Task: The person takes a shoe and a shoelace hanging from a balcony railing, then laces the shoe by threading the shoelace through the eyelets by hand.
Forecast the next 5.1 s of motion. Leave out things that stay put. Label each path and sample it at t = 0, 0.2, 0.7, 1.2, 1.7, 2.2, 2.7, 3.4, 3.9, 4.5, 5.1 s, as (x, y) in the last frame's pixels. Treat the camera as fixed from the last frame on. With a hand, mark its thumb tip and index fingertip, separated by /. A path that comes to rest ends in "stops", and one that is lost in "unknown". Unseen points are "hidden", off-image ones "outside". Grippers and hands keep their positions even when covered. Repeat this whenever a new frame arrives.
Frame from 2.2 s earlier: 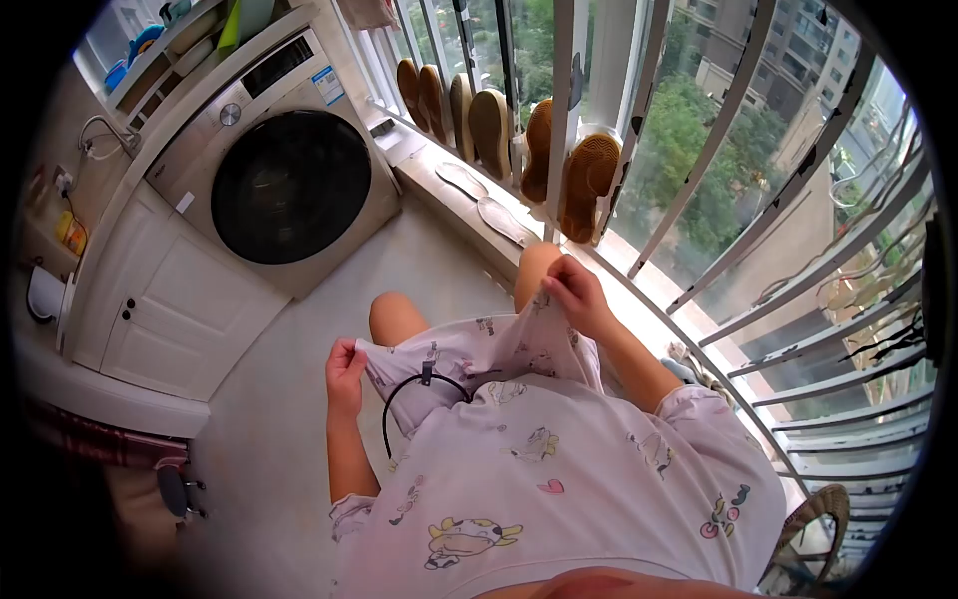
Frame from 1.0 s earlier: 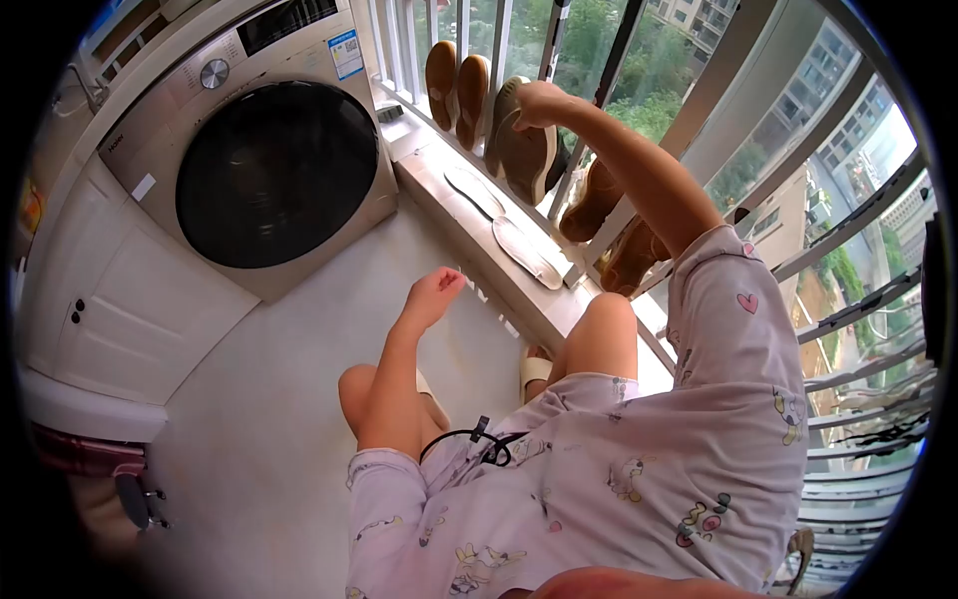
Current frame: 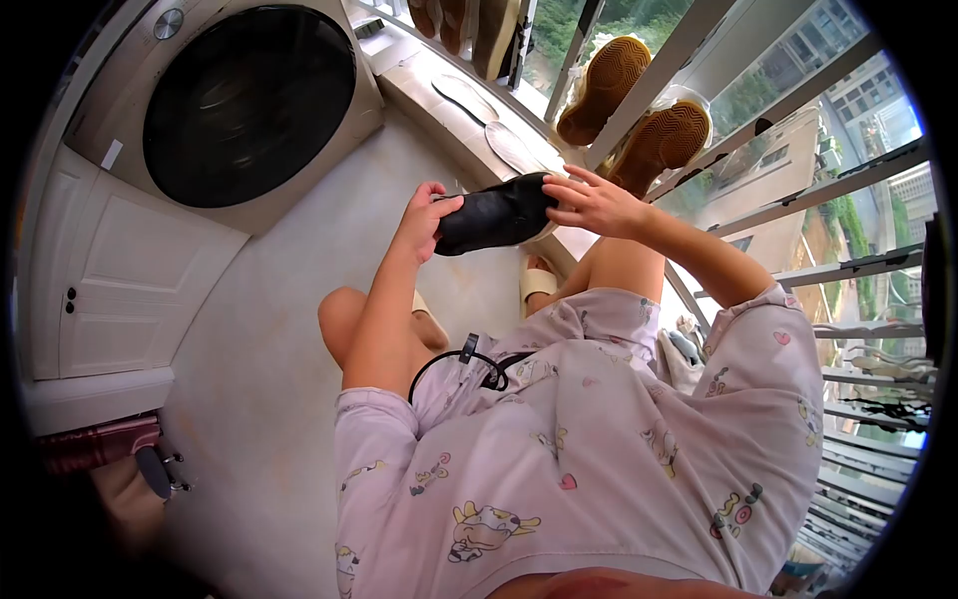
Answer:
black sneaker with cream sole: (494, 214) (472, 229) (475, 241) (483, 278) (481, 282) stops
black shoelace: (886, 418) (886, 418) (886, 418) (886, 418) (886, 418) (886, 418) (886, 418) hidden (777, 434) (584, 210) (542, 192)
left hand: (459, 195)/(445, 190) (459, 203)/(448, 199) (402, 174)/(401, 172) (403, 171)/(403, 170) (400, 163)/(402, 163) (516, 192)/(512, 192) (566, 216)/(561, 212) (826, 409)/(822, 404) (810, 399)/(808, 396) (485, 226)/(490, 234) (484, 247)/(478, 255)
right hand: (573, 213)/(553, 212) (521, 250)/(524, 220) (483, 212)/(484, 213) (480, 265)/(473, 259) (504, 248)/(502, 239) (690, 285)/(690, 267) (897, 436)/(897, 435) (872, 454)/(868, 450) (738, 436)/(743, 423) (733, 182)/(723, 181) (581, 145)/(574, 151)

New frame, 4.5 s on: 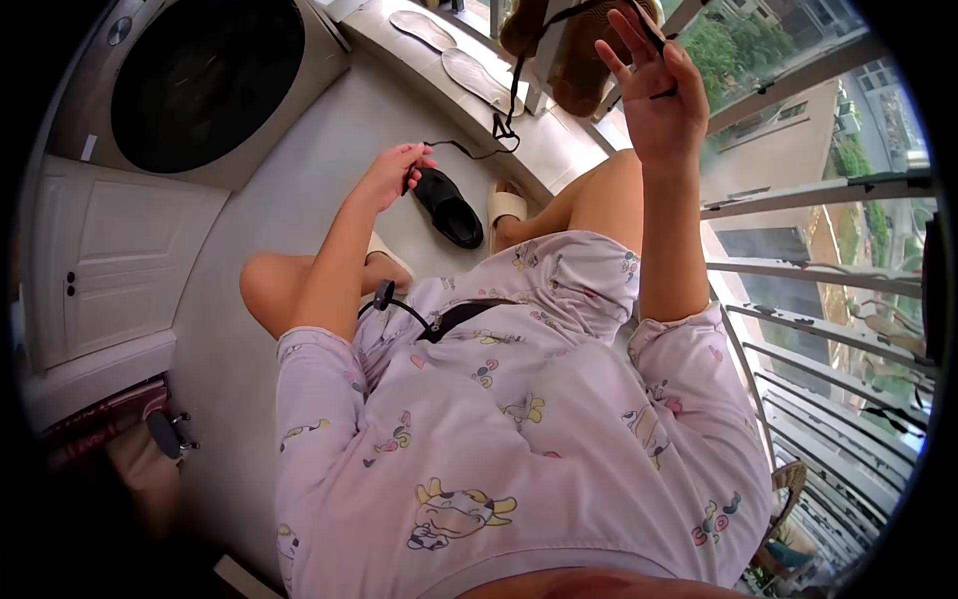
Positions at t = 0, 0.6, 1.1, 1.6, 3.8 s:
black sneaker with cream sole: (448, 208) (451, 215) (453, 219) (364, 127) (420, 158)
black shoelace: (509, 112) (471, 96) (491, 84) (503, 169) (749, 382)
left hand: (420, 145)/(428, 153) (448, 173)/(444, 182) (451, 193)/(432, 189) (356, 118)/(352, 112) (395, 101)/(390, 77)
right hand: (671, 52)/(659, 53) (516, 50)/(509, 57) (511, 49)/(503, 50) (492, 49)/(493, 54) unknown

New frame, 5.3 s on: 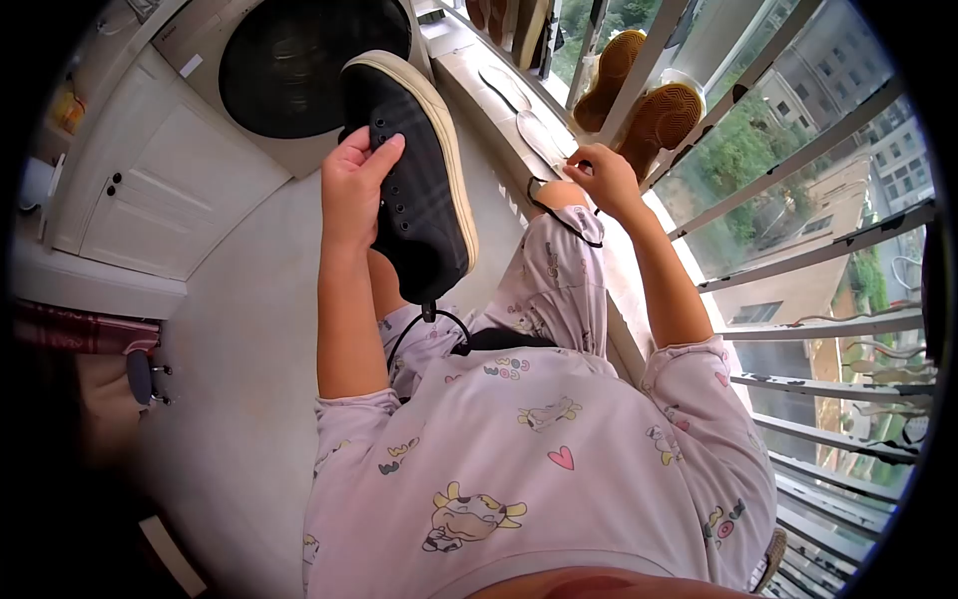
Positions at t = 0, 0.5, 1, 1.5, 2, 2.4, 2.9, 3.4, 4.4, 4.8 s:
black sneaker with cream sole: (412, 177) (449, 169) (482, 164) (450, 187) (555, 205) (574, 207) (593, 206) (589, 210) stops
black shoelace: (566, 223) (640, 291) (725, 386) (561, 293) (680, 317) (630, 232) (646, 237) (636, 221) (629, 210) (616, 186)

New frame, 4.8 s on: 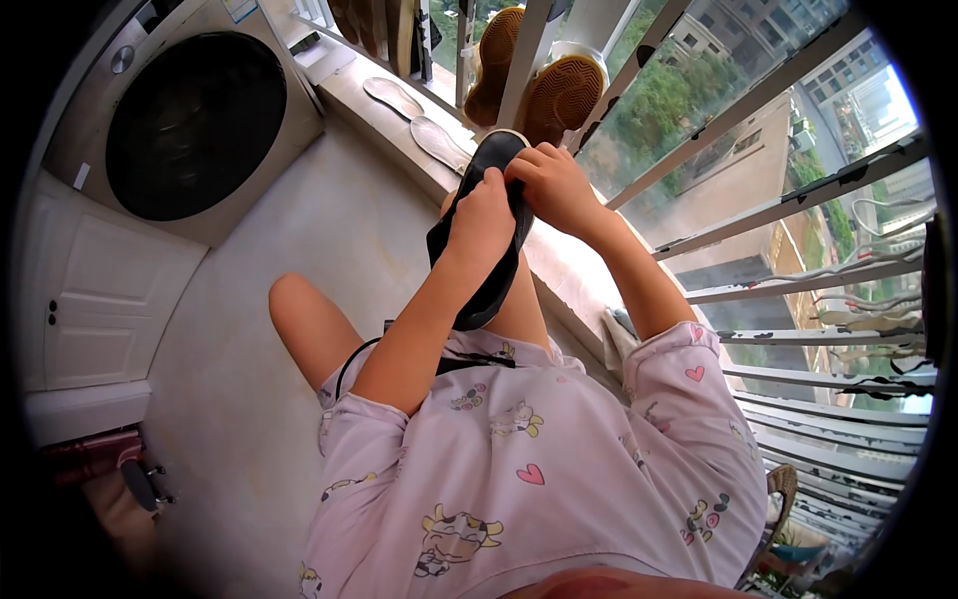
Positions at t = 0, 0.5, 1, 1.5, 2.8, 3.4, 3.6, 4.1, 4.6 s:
black sneaker with cream sole: (485, 229) (493, 229) (501, 229) (513, 235) (484, 235) (480, 236) (480, 230) (474, 233) (486, 231)
black shoelace: (516, 195) (453, 256) (431, 296) (520, 179) (610, 265) (649, 246) (573, 229) (521, 309) (518, 314)
left hand: (498, 198)/(493, 187) (398, 307)/(392, 306) (309, 434)/(308, 426) (516, 218)/(490, 172) (446, 214)/(452, 194) (455, 208)/(459, 190) (454, 206)/(461, 190) (439, 211)/(448, 190) (440, 220)/(444, 198)
right hand: (530, 186)/(513, 180) (553, 191)/(526, 177) (560, 196)/(534, 174) (544, 202)/(545, 174) (717, 306)/(693, 312) (654, 129)/(671, 126) (425, 378)/(415, 366) (590, 287)/(570, 281) (546, 312)/(539, 347)

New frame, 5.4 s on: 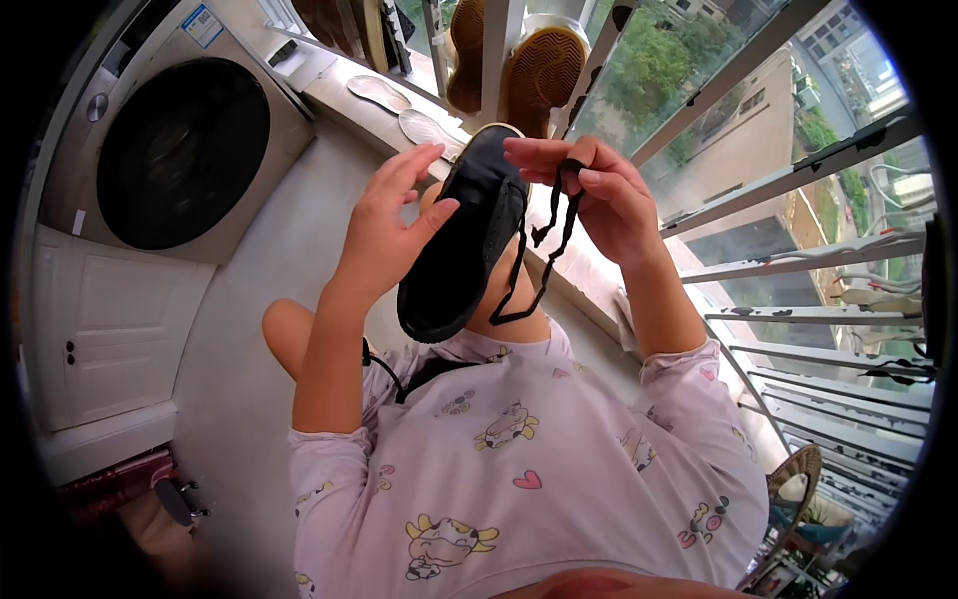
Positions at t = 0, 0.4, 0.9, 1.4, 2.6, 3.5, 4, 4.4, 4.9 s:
black shoelace: (554, 247) (519, 198) (576, 202) (505, 250) (518, 268) (516, 258) (527, 259) (510, 264) (505, 230)
left hand: (453, 202)/(441, 152) (510, 214)/(505, 188) (450, 191)/(454, 196) (447, 125)/(460, 122) (450, 188)/(455, 168) (440, 183)/(447, 169) (453, 200)/(457, 175) (454, 179)/(442, 146) (447, 116)/(460, 128)
right hand: (584, 168)/(582, 183) (534, 64)/(515, 92) (660, 73)/(642, 76) (479, 169)/(482, 171) (469, 157)/(464, 150) (477, 137)/(468, 133) (491, 129)/(497, 124) (485, 100)/(465, 85) (464, 108)/(467, 93)

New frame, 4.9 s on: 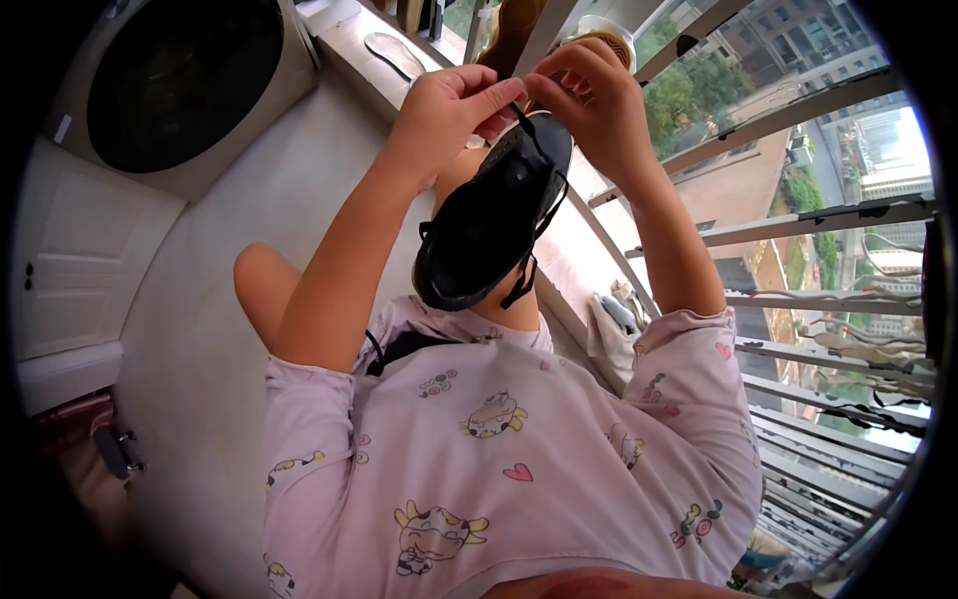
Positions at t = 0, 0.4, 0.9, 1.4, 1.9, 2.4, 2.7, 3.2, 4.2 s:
black sneaker with cream sole: (491, 213) (491, 213) (517, 205) (531, 209) (525, 210) (520, 223) (521, 223) (495, 218) (506, 216)
black shoelace: (548, 210) (545, 223) (546, 222) (567, 214) (610, 237) (575, 227) (575, 227) (547, 224) (556, 220)
left hand: (517, 84)/(520, 99) (524, 118)/(522, 105) (474, 211)/(503, 193) (494, 232)/(521, 215) (507, 293)/(526, 279) (522, 290)/(542, 276) (504, 277)/(543, 254) (520, 168)/(502, 146) (510, 165)/(510, 152)
right hand: (536, 81)/(542, 68) (537, 125)/(532, 122) (611, 113)/(608, 116) (713, 123)/(708, 110) (721, 98)/(736, 91) (550, 163)/(550, 151) (545, 163)/(545, 151) (518, 140)/(516, 138) (552, 185)/(564, 196)

